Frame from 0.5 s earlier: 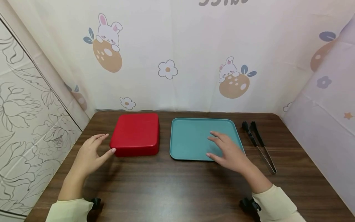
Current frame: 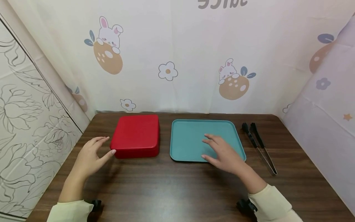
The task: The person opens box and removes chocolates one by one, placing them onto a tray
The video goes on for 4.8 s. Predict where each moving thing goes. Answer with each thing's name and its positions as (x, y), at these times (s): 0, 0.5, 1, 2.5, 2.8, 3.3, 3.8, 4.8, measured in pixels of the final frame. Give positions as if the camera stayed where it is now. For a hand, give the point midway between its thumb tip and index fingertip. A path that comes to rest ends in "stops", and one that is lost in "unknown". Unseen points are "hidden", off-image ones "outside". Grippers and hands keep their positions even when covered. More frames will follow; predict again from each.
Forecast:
left hand: (116, 146) (116, 146) (117, 145) (121, 147) (125, 147) (130, 146) (130, 147) (128, 143)
right hand: (208, 149) (201, 150) (191, 151) (167, 148) (163, 147) (160, 144) stops

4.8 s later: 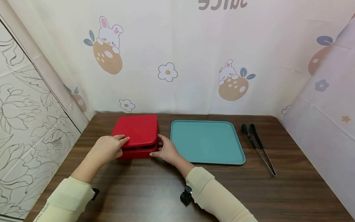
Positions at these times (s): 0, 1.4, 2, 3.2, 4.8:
red square lid: (135, 130) (132, 128) (131, 128) (123, 127) hidden
left hand: (128, 144) (120, 141) (120, 142) (109, 141) unknown
right hand: (158, 144) (152, 127) (150, 130) (148, 132) (158, 143)

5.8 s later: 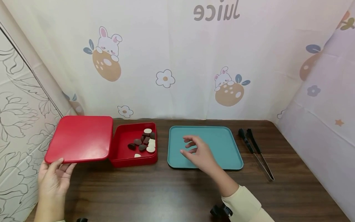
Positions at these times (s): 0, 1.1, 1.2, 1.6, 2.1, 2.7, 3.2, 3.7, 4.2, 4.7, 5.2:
red square lid: (80, 139) (83, 142) (83, 142) (86, 141) (89, 141) (93, 141) (96, 141) (97, 143) stops
left hand: (61, 154) (67, 155) (67, 155) (70, 153) (74, 151) (79, 150) (82, 149) (80, 155) (81, 159) (81, 155) (90, 151)
right hand: (187, 145) (232, 144) (236, 145) (253, 147) (266, 152) (272, 155) (271, 157) (267, 156) stops

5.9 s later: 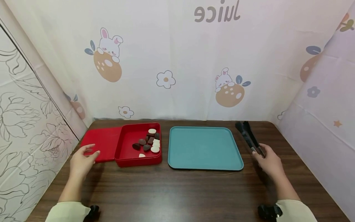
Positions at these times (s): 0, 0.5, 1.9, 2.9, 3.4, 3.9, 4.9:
black-tipped metal tongs: (253, 144) (240, 135) (197, 139) (176, 144) (167, 142) (161, 142) (153, 141)
left hand: (100, 148) (106, 148) (126, 149) stops
right hand: (264, 149) (251, 143) (211, 146) (190, 146) (182, 143) (174, 143) (163, 140)

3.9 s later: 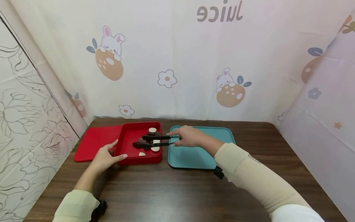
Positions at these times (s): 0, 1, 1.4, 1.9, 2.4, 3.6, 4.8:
black-tipped metal tongs: (162, 141) (153, 140) (151, 141) (151, 141) (152, 141) (163, 136) (188, 130)
dark oval chocolate: (136, 145) (136, 145) (136, 144) (137, 144) (138, 144) (145, 137) (170, 130)
right hand: (174, 142) (164, 139) (161, 141) (161, 141) (163, 142) (177, 136) (201, 132)

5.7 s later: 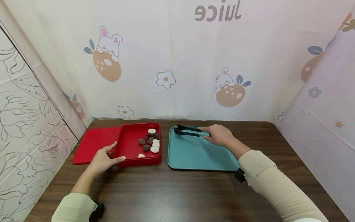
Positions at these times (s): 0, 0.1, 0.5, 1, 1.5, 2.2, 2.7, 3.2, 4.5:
black-tipped metal tongs: (194, 131) (194, 131) (194, 132) (195, 132) (196, 131) (191, 131) (182, 135) (173, 139) (159, 146)
right hand: (206, 133) (207, 133) (207, 135) (207, 134) (209, 133) (204, 133) (196, 137) (187, 139) (170, 145)

